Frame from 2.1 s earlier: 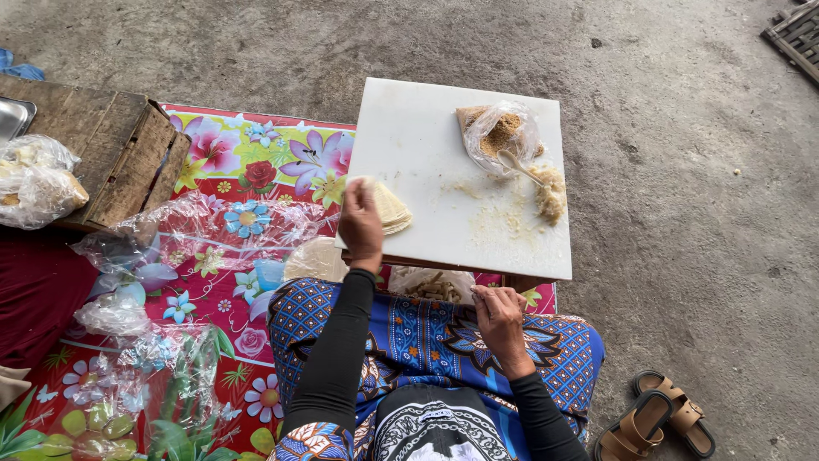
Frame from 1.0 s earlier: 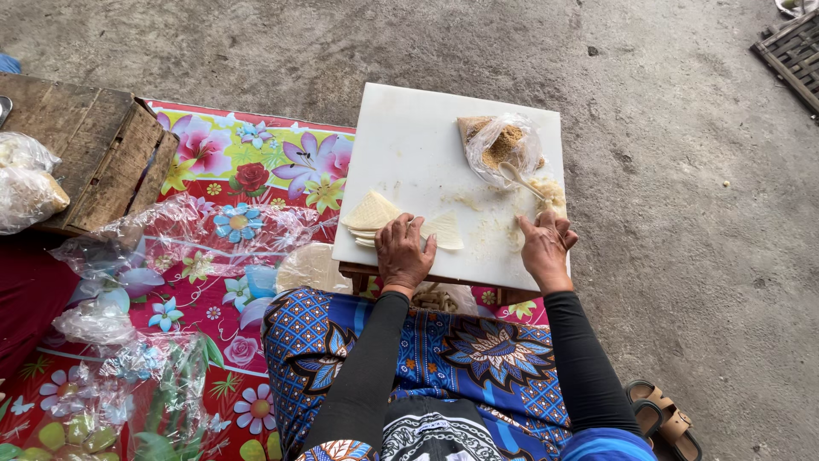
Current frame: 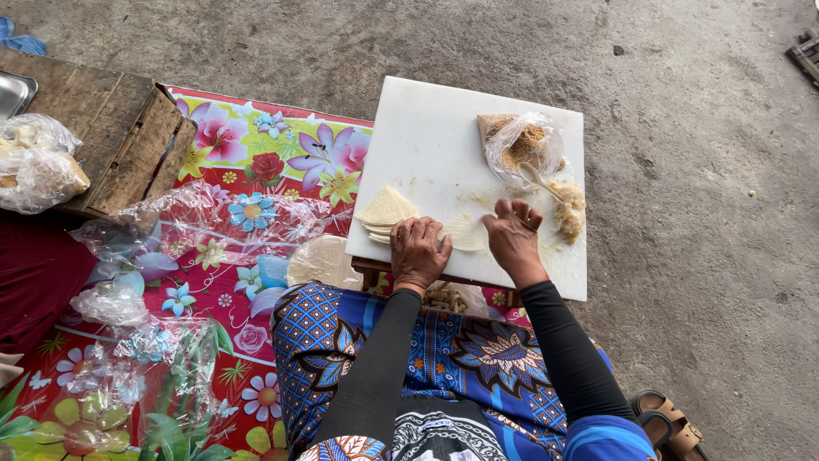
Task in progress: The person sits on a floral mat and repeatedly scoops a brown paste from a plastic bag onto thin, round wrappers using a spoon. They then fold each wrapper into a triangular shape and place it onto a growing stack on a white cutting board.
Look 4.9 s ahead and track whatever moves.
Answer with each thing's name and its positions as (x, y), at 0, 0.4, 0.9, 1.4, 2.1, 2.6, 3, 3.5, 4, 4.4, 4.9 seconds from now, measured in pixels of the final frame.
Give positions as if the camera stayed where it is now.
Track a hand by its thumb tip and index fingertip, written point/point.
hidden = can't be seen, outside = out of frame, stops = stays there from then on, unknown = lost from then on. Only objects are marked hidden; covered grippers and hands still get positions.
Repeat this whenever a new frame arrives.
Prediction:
small white plastic spoon: (541, 181) (541, 181) (540, 181) (543, 163) (537, 167) (492, 232) (478, 237) (537, 190) (529, 169) stops
left hand: (448, 237)/(438, 225) (448, 237)/(438, 225) (446, 235)/(441, 224) (444, 237)/(443, 228) (444, 236)/(441, 226) (438, 235)/(438, 222) (437, 235)/(438, 223) (438, 236)/(439, 224) (443, 245)/(447, 227) (453, 244)/(453, 225) (454, 244)/(457, 232)
right hand: (495, 227)/(481, 219) (491, 233)/(467, 210) (538, 209)/(523, 205) (552, 174)/(552, 181) (543, 170)/(544, 175) (505, 238)/(504, 236) (500, 252)/(489, 238) (546, 201)/(551, 196) (508, 225)/(509, 217) (480, 256)/(479, 244) (465, 248)/(467, 240)

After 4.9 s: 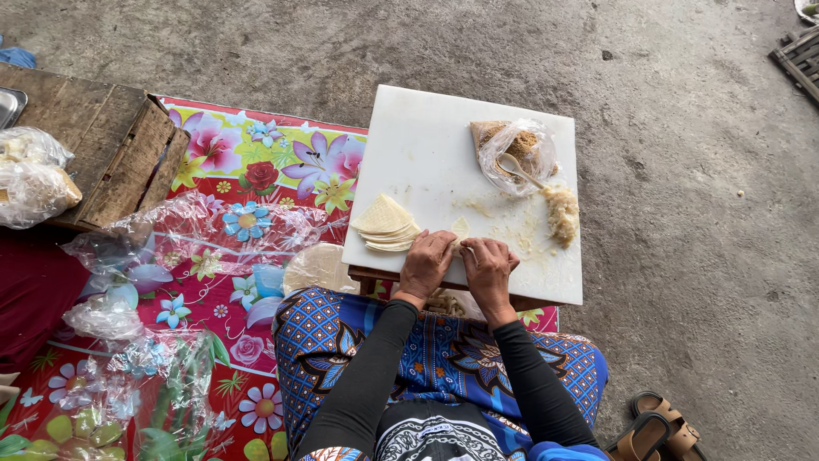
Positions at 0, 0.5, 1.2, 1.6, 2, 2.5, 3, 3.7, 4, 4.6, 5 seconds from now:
thin triangular pastry wrapper: (458, 241) (457, 238) (457, 233) (457, 231) (458, 231) (456, 231) (458, 222) (462, 210) (462, 208) (469, 209) (462, 260)
left hand: (451, 247)/(453, 235) (456, 254)/(452, 237) (447, 235)/(447, 232) (456, 231)/(449, 225) (452, 235)/(452, 230) (457, 229)/(451, 225) (452, 220)/(444, 217) (458, 200)/(450, 188) (456, 197)/(453, 172) (430, 171)/(425, 160) (353, 214)/(339, 212)
right hand: (462, 251)/(464, 243) (465, 255)/(461, 245) (464, 237)/(464, 230) (465, 235)/(462, 230) (461, 237)/(462, 232) (461, 234)/(463, 231) (463, 228)/(463, 224) (474, 232)/(469, 208) (479, 227)/(467, 200) (471, 214)/(472, 207) (468, 266)/(466, 252)

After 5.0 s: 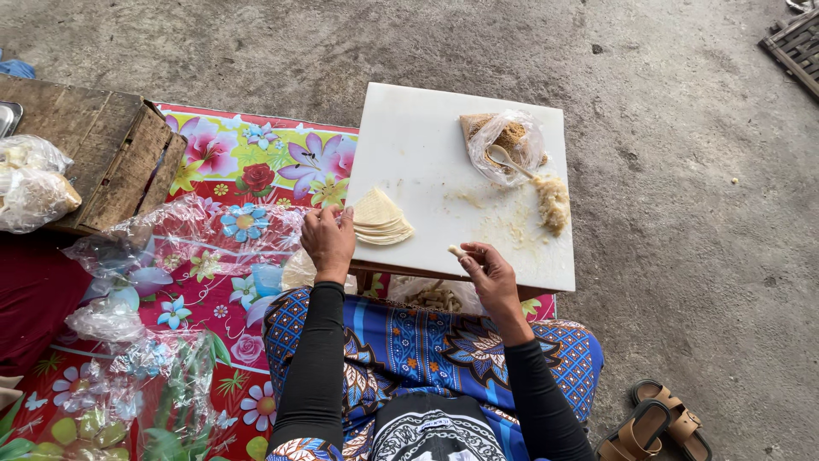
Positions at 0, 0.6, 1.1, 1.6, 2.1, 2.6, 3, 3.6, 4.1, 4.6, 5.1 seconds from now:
small white plastic spoon: (513, 165) (513, 165) (513, 165) (513, 165) (513, 165) (513, 165) (513, 165) (512, 159) (510, 157) (521, 162) (488, 235)
thin triangular pastry wrapper: hidden (361, 207) (434, 190) (464, 234) stops
left hand: (350, 210)/(336, 209) (354, 208)/(346, 207) (438, 183)/(433, 179) (446, 233)/(443, 224) (447, 233)/(444, 226) (446, 233)/(444, 226) (446, 234)/(443, 227) (444, 233)/(441, 223) (446, 234)/(443, 223) (444, 233)/(441, 221) (437, 232)/(438, 223)
right hand: (463, 258)/(462, 244) (476, 269)/(473, 260) (511, 258)/(509, 251) (537, 222)/(530, 205) (533, 234)/(517, 229) (481, 233)/(470, 213) (482, 235)/(466, 209) (528, 173)/(533, 167) (519, 171)/(519, 173) (535, 169)/(532, 169) (505, 244)/(505, 240)

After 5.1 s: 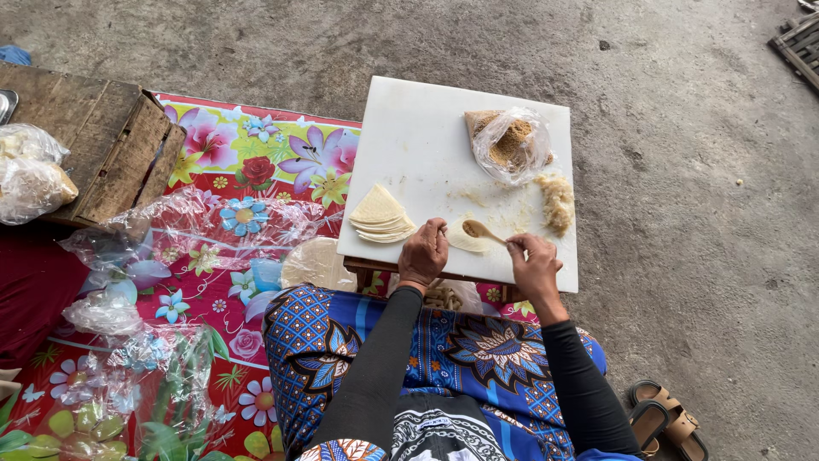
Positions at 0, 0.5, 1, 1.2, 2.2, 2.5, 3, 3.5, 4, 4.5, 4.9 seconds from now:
small white plastic spoon: (491, 236) (485, 239) (534, 160) (517, 165) stops
left hand: (441, 232)/(441, 223) (441, 234)/(441, 225) (446, 235)/(446, 225) (449, 235)/(448, 226) (454, 237)/(456, 226) (455, 239)/(456, 232) (458, 240)/(456, 231) (457, 241)/(458, 233) (455, 226)/(451, 222) stops
right hand: (509, 245)/(509, 241) (511, 256)/(500, 242) (542, 171)/(545, 169) (519, 184)/(526, 164) (466, 244)/(469, 234) (464, 246)/(466, 238) (467, 246)/(466, 237) (463, 250)/(467, 240) (472, 230)/(472, 227) (463, 240)/(463, 233) (468, 232)/(468, 222)

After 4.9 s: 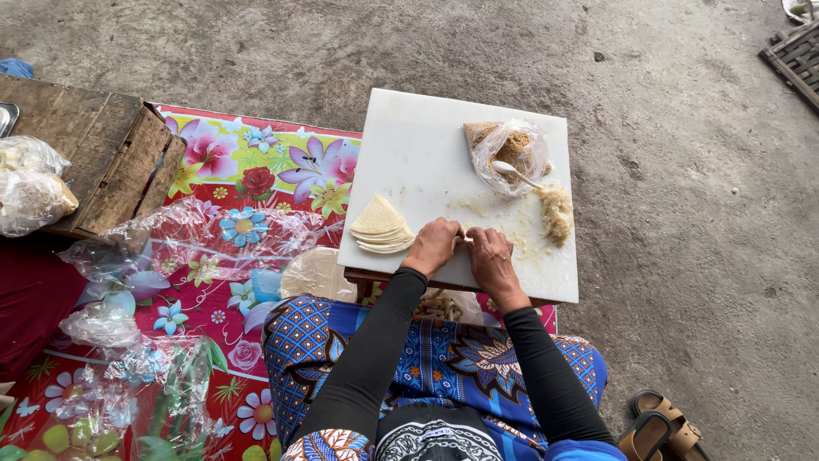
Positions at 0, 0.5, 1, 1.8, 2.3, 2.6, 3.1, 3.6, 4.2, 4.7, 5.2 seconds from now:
thin triangular pastry wrapper: (466, 238) (463, 239) (462, 233) (464, 230) (465, 223) (470, 225) (473, 241) (460, 292) hidden hidden hidden
thin triangular pastry wrapper: hidden hidden hidden hidden hidden hidden hidden hidden hidden (380, 212) (472, 251)
left hand: (457, 238)/(458, 234) (458, 244)/(456, 235) (462, 231)/(455, 229) (459, 226)/(450, 225) (452, 231)/(461, 218) (458, 231)/(461, 220) (468, 242)/(470, 235) (458, 292)/(458, 279) (366, 230)/(355, 227) (381, 209)/(373, 203) (457, 248)/(454, 242)
right hand: (470, 244)/(469, 234) (469, 243)/(469, 239) (470, 236)/(469, 233) (477, 249)/(469, 231) (484, 239)/(474, 209) (475, 232)/(476, 217) (475, 246)/(478, 239) (465, 297)/(467, 290) (450, 319)/(449, 307) (474, 323)/(473, 315) (514, 290)/(510, 276)

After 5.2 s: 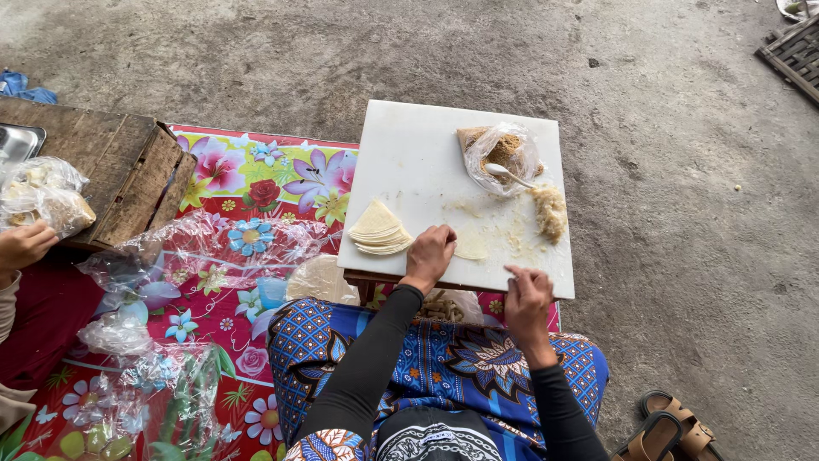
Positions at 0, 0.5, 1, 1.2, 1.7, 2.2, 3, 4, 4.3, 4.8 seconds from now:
right hand: (511, 280)/(507, 267) (541, 206)/(535, 193) (532, 214)/(533, 214) (507, 225)/(490, 225) (480, 251)/(459, 231) (478, 238)/(462, 217) (509, 278)/(517, 258) (523, 183)/(517, 178) (520, 172)/(517, 168) (527, 175)/(529, 175)

